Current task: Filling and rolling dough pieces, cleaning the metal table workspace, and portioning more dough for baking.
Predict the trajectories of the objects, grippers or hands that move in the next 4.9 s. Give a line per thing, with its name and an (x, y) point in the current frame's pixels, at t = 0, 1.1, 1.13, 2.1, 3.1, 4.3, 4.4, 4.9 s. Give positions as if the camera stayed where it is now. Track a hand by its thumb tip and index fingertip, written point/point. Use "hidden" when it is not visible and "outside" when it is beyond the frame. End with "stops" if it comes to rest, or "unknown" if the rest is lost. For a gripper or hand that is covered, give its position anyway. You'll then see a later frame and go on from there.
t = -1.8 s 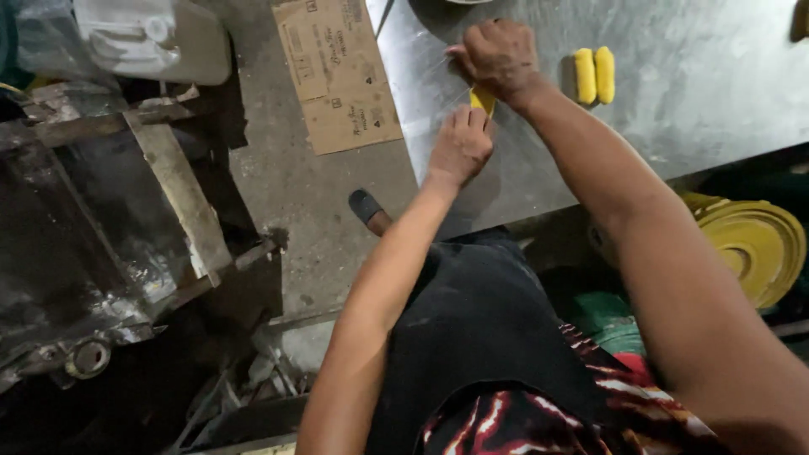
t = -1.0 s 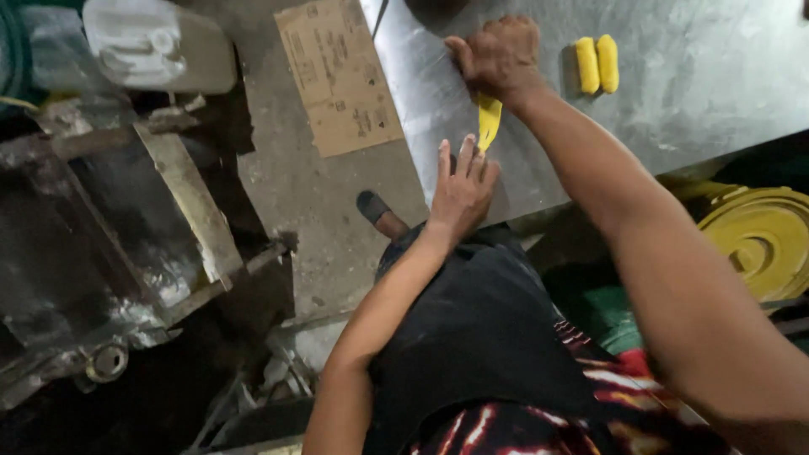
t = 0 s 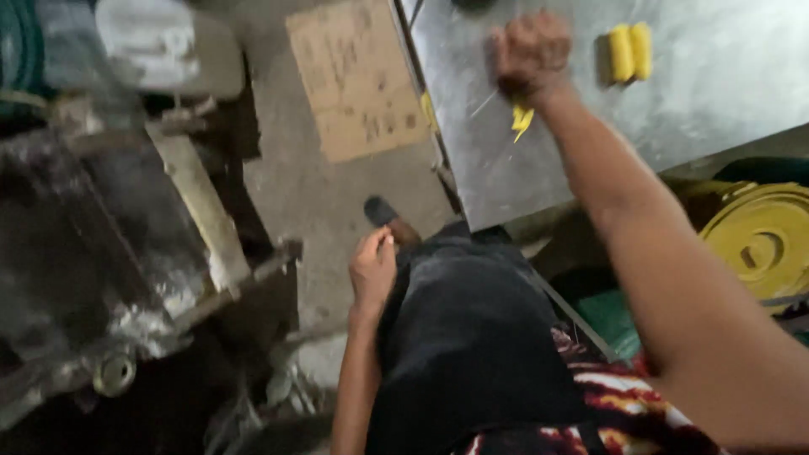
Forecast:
yellow dough piece: (521, 119) (546, 72) (541, 83) hidden hidden hidden hidden hidden
pair of yellow dough rolls: (631, 52) (631, 52) (631, 52) (526, 38) hidden hidden hidden hidden
left hand: (390, 234)/(387, 226) (415, 241)/(408, 236) (419, 237)/(412, 232) (580, 39)/(560, 5) outside outside outside outside
right hand: (504, 28)/(519, 42) (526, 67)/(571, 1) (522, 92)/(561, 23) (648, 185)/(648, 180) outside outside outside outside

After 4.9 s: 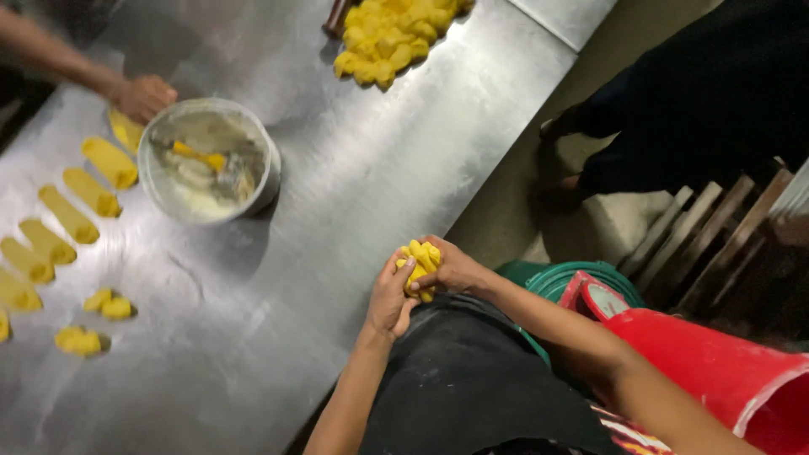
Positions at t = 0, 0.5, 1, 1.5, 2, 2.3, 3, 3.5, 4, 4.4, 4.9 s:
bunch of yellow dough rolls: (420, 265) (423, 215) (424, 177) (407, 178) (411, 178) (432, 158) hidden hidden hidden hidden hidden
left hand: (410, 260)/(415, 246) (415, 211)/(415, 195) (413, 184)/(398, 168) (395, 173)/(404, 158) (399, 175)/(398, 159) (414, 174)/(407, 159) (381, 207)/(385, 202) (385, 215)/(390, 209) (362, 230)/(366, 224) (370, 286)/(374, 280) (447, 392)/(446, 383)
right hand: (413, 284)/(410, 251) (413, 236)/(414, 202) (420, 197)/(409, 165) (407, 202)/(401, 162) (409, 201)/(401, 159) (433, 155)/(420, 139) outside (489, 58)/(487, 55) (416, 132)/(415, 131) (405, 210)/(405, 206) (423, 305)/(420, 297)

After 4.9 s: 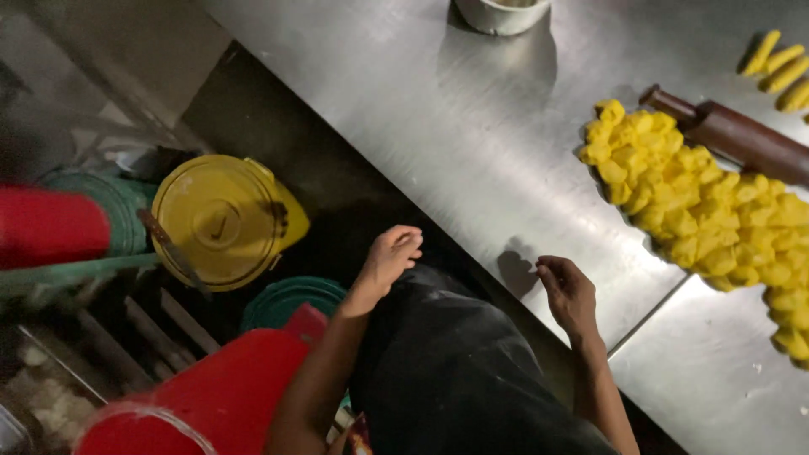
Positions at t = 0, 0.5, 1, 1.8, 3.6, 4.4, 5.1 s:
yellow-handled pastry brush: hidden hidden outside outside hidden (587, 232) outside
left hand: (418, 235)/(420, 231) (347, 268)/(345, 266) (313, 228)/(316, 233) (302, 43)/(307, 44) (236, 101)/(237, 107) (255, 64)/(262, 68) (263, 25)/(258, 30)
right hand: (542, 265)/(543, 258) (535, 153)/(536, 152) outside outside/(576, 4) unknown

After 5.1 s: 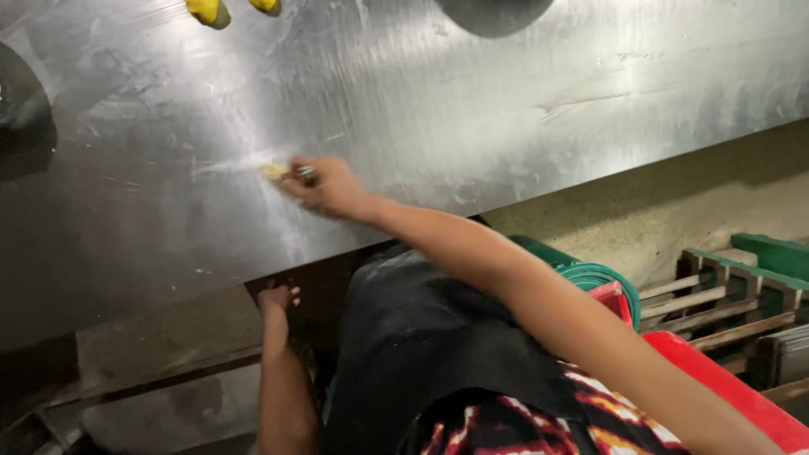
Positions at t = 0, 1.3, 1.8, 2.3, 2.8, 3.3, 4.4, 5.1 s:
yellow-handled pastry brush: (288, 173) (226, 160) (19, 192) (60, 254) (551, 119) (334, 143) hidden (471, 47)
left hand: (288, 278)/(288, 283) (166, 346)/(174, 348) (243, 374)/(255, 380) (212, 337)/(216, 339) (232, 287)/(232, 290) (321, 271)/(319, 279) (336, 248)/(331, 266) (310, 225)/(303, 241)
right hand: (296, 177)/(295, 168) (270, 159)/(265, 151) (82, 178)/(94, 168) (118, 257)/(90, 243) (554, 116)/(553, 125) (330, 156)/(332, 149) unknown

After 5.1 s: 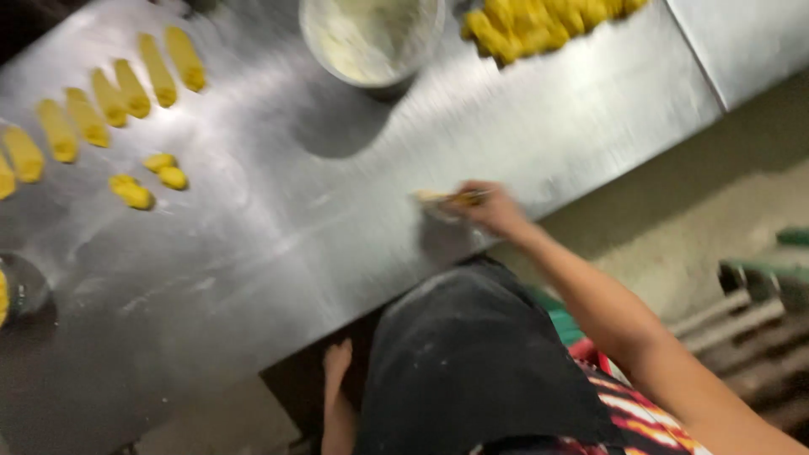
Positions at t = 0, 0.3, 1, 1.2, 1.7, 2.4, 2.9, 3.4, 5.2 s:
yellow-handled pastry brush: (453, 200) (554, 97) outside outside outside hidden hidden hidden hidden
left hand: (352, 333)/(349, 349) (352, 336)/(354, 348) (353, 286)/(352, 287) (344, 224)/(347, 223) (296, 98)/(329, 90) (454, 196)/(449, 180) (581, 204)/(569, 197) (765, 67)/(734, 51) (787, 25)/(748, 31)
right hand: (455, 205)/(453, 199) (555, 92)/(559, 93) (500, 144)/(495, 143) (543, 168)/(540, 171) (687, 150)/(677, 148) (682, 14)/outside outside (792, 36)/(765, 33) outside

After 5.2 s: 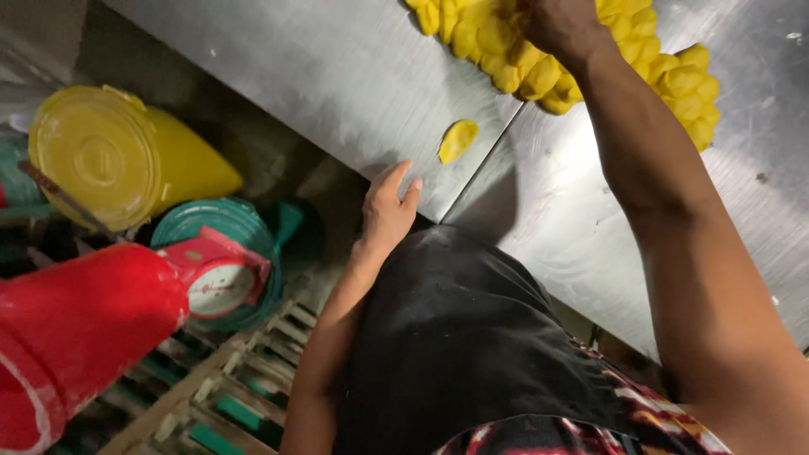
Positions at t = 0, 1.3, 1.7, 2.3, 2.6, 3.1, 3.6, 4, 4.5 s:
small yellow dough portion: hidden hidden hidden (420, 113) (416, 90) (426, 82) stops
small yellow dough portion: hidden hidden hidden hidden hidden hidden (404, 104) (395, 52) (412, 39)
left hand: (418, 185)/(406, 162) (458, 153)/(447, 131) (421, 144)/(414, 130) (418, 124)/(411, 116) (429, 149)/(419, 117) (410, 150)/(401, 135) (398, 119)/(397, 109) (389, 87)/(385, 72) (384, 87)/(377, 71)
right hand: (530, 15)/(526, 9) (491, 66)/(479, 46) unknown

